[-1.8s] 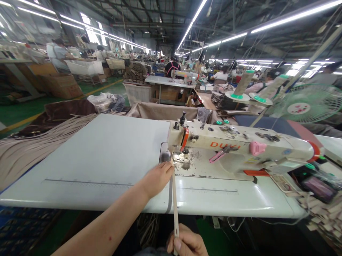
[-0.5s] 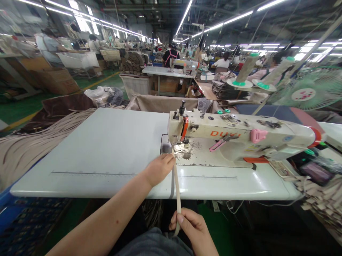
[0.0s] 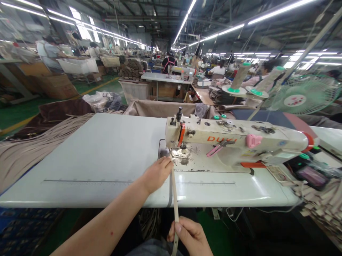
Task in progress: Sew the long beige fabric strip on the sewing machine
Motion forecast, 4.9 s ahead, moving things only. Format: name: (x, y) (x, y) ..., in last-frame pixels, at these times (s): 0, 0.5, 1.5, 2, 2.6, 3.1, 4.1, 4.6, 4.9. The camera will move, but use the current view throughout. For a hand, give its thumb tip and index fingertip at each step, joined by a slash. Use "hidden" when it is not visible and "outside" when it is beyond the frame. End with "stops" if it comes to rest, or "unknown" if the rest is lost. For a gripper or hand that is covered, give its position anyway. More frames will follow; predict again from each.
right hand: (174, 221)/(169, 239) (175, 225)/(168, 244) (176, 220)/(170, 226) (173, 225)/(169, 238) (173, 227)/(167, 243) (170, 225)/(168, 229) (172, 221)/(168, 232) (172, 223)/(168, 236) (173, 226)/(168, 236)

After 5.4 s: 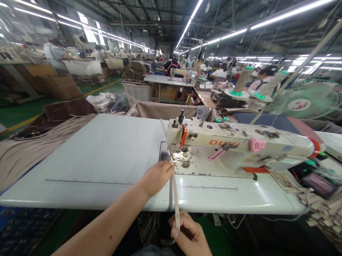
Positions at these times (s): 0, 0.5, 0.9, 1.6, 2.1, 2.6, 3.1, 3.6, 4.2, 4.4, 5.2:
long beige fabric strip: (176, 199) (175, 191) (175, 198) (175, 200) (175, 201) (175, 199) (175, 201) (176, 202) (175, 201) (176, 200) (175, 196)
right hand: (172, 228)/(172, 236) (175, 206)/(170, 208) (176, 214)/(169, 226) (176, 223)/(169, 240) (173, 232)/(166, 241) (171, 225)/(169, 228) (175, 221)/(169, 234) (174, 225)/(168, 239) (175, 224)/(169, 240) (175, 222)/(169, 237) (175, 212)/(169, 213)

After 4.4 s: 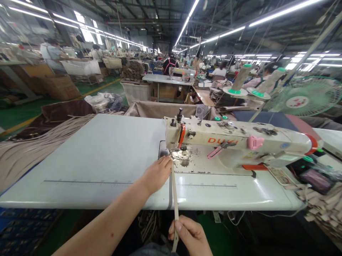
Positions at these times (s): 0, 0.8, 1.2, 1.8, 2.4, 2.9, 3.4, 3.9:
right hand: (175, 220)/(169, 234) (175, 210)/(169, 211) (176, 215)/(169, 227) (176, 218)/(169, 234) (172, 225)/(167, 236) (171, 218)/(169, 221) (174, 216)/(168, 228) (174, 217)/(168, 231)

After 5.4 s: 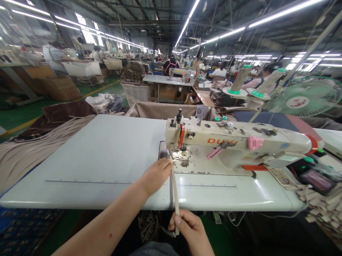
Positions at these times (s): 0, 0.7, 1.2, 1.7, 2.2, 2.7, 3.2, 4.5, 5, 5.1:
right hand: (174, 215)/(170, 226) (171, 212)/(168, 205) (174, 217)/(170, 218) (175, 218)/(170, 239) (175, 219)/(170, 238) (173, 223)/(171, 232) (176, 217)/(169, 226) (173, 221)/(168, 234) (170, 220)/(168, 225) (172, 214)/(168, 211)

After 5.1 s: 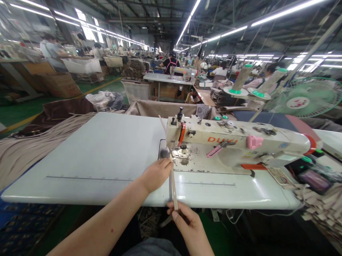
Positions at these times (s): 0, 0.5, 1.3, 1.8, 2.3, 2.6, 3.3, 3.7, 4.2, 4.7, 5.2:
right hand: (172, 211)/(168, 207) (172, 212)/(166, 221) (172, 214)/(166, 229) (171, 217)/(166, 230) (171, 213)/(166, 215) (173, 214)/(167, 221) (173, 214)/(168, 226) (172, 214)/(168, 229) (172, 217)/(168, 232) (173, 212)/(166, 219) (174, 213)/(168, 226)

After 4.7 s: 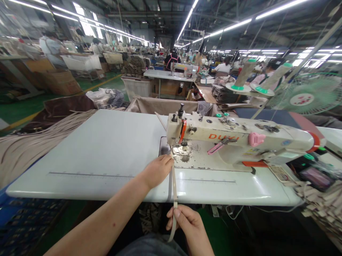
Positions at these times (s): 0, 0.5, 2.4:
long beige fabric strip: (175, 189) (175, 190) (174, 154)

